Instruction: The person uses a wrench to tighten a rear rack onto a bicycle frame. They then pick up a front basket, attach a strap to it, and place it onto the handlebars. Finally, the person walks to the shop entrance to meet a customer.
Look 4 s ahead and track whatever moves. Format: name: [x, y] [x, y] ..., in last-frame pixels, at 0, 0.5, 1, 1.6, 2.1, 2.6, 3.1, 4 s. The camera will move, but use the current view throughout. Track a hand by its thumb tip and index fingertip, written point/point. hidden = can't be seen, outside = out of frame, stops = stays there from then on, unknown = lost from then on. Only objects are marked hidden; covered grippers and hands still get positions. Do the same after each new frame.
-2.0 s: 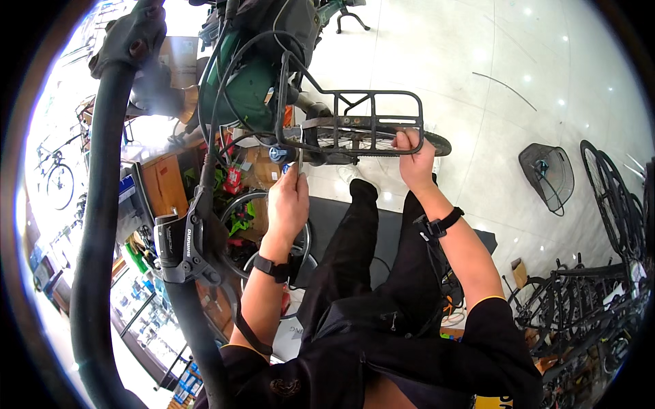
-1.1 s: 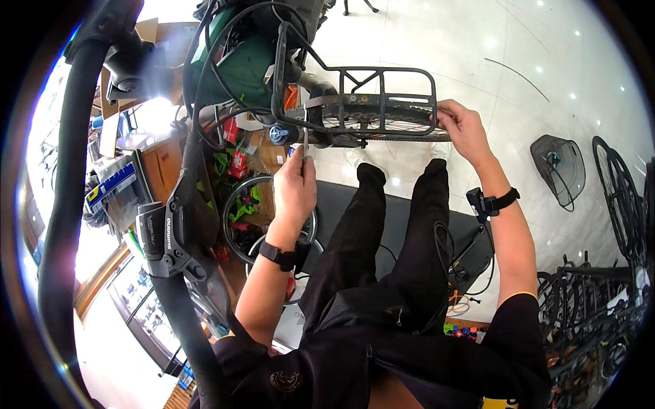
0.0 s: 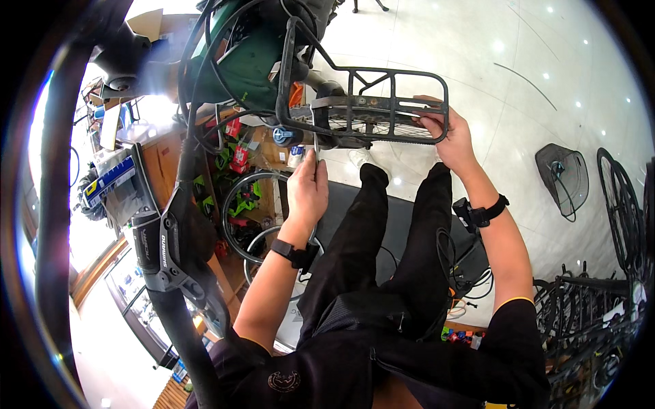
right hand: [422, 116]/[420, 105] [426, 108]/[415, 106] [426, 112]/[417, 103] [424, 98]/[416, 104] [430, 105]/[416, 102] [424, 115]/[420, 111] [423, 111]/[418, 123] [433, 108]/[415, 94]

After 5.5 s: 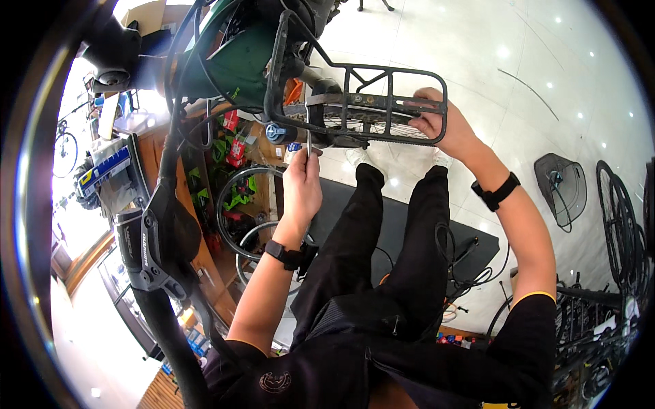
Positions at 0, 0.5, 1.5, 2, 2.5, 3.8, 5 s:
silver combination wrench: [309, 144] [311, 143] [309, 179] [272, 179] [289, 124] hidden [285, 115]
left hand: [314, 154]/[319, 155] [315, 148]/[318, 158] [295, 197]/[299, 180] [257, 195]/[260, 177] [290, 148]/[286, 148] [272, 124]/[264, 130] [281, 120]/[278, 136]
right hand: [412, 121]/[409, 103] [387, 115]/[388, 109] [398, 114]/[403, 112] [400, 111]/[403, 111] [402, 112]/[400, 108] stops

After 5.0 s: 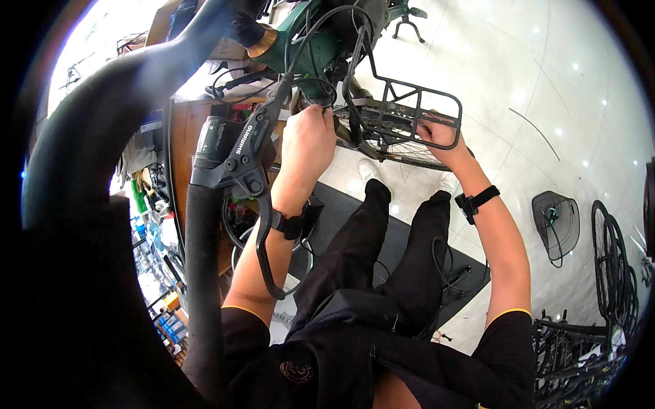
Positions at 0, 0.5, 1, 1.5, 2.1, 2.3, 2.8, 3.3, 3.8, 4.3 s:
silver combination wrench: [334, 107] [337, 105] [345, 136] [341, 127] [344, 127] [345, 129] [346, 135] [338, 138] [339, 134] [341, 128]
left hand: [330, 110]/[323, 124] [336, 114]/[327, 130] [345, 155]/[342, 162] [336, 147]/[329, 154] [345, 144]/[339, 150] [346, 141]/[341, 151] [349, 145]/[346, 154] [338, 150]/[333, 156] [339, 146]/[334, 153] [340, 140]/[335, 149]
right hand: [418, 126]/[419, 124] [421, 127]/[417, 123] [419, 126]/[420, 123] [422, 125]/[418, 121] [418, 126]/[419, 123] [420, 125]/[418, 123] [414, 124]/[418, 124] [424, 123]/[430, 105] [442, 113]/[438, 110] [443, 110]/[435, 115]

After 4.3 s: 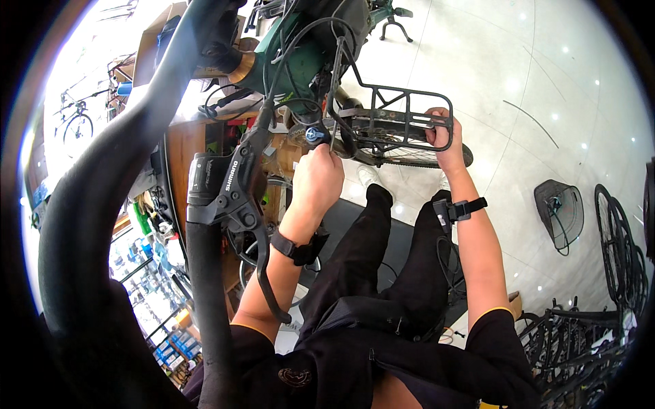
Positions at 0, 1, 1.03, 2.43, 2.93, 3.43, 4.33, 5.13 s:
silver combination wrench: [333, 140] [328, 154] [327, 154] [334, 137] [337, 145] [336, 144] [329, 136] [331, 130]
left hand: [333, 152]/[329, 161] [325, 171]/[321, 169] [325, 169]/[320, 168] [335, 151]/[327, 163] [343, 161]/[336, 169] [341, 161]/[333, 166] [327, 147]/[322, 149] [330, 137]/[320, 147]

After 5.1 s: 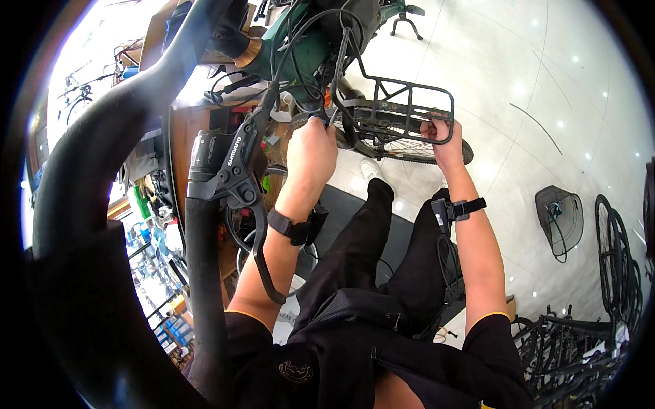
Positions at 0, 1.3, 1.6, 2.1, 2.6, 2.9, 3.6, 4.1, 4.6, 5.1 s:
silver combination wrench: [332, 120] [338, 132] [339, 128] [340, 134] [331, 163] [342, 158] [355, 189] [349, 170] [312, 131] [317, 143]
metal hex key: hidden hidden hidden hidden hidden hidden [372, 202] [374, 135] [377, 129] [371, 128]
left hand: [330, 127]/[320, 137] [341, 145]/[336, 154] [344, 138]/[341, 150] [345, 144]/[342, 153] [334, 182]/[331, 179] [340, 177]/[340, 175] [364, 203]/[362, 202] [345, 183]/[349, 185] [315, 136]/[317, 137] [321, 151]/[324, 154]
right hand: [433, 112]/[425, 118] [432, 111]/[424, 115] [432, 110]/[423, 117] [432, 110]/[423, 116] [432, 108]/[422, 114] [433, 112]/[423, 116] [375, 155]/[366, 160] [371, 153]/[368, 157] [376, 139]/[373, 141] [369, 136]/[368, 139]

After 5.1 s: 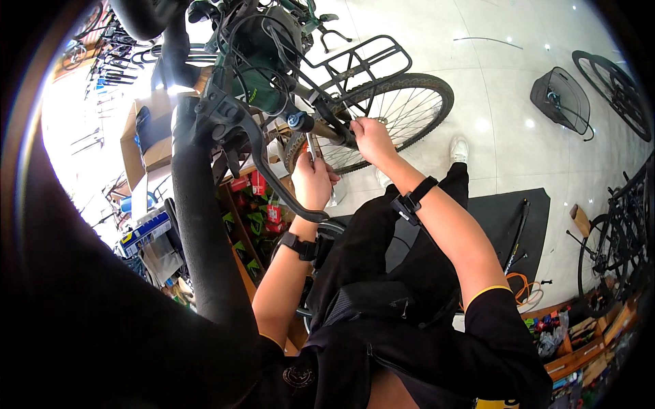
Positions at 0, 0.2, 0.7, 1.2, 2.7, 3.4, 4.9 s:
silver combination wrench: [311, 151] [308, 145] [314, 144] [302, 164] [363, 135] hidden [381, 115]
metal hex key: [350, 115] [350, 115] [351, 117] [347, 115] [349, 132] [366, 120] [364, 117]
green bicycle with black rack: [256, 84] [256, 84] [256, 84] [256, 84] [255, 44] [289, 61] [279, 56]
left hand: [319, 157]/[323, 159] [317, 147]/[320, 148] [322, 143]/[323, 144] [314, 177]/[316, 176] [278, 358]/[193, 308] outside/[169, 356] [236, 366]/[180, 365]
right hand: [353, 121]/[355, 127] [354, 120]/[356, 128] [351, 122]/[350, 136] [346, 120]/[344, 138] [359, 143]/[355, 151] [375, 121]/[372, 120] [364, 118]/[370, 130]

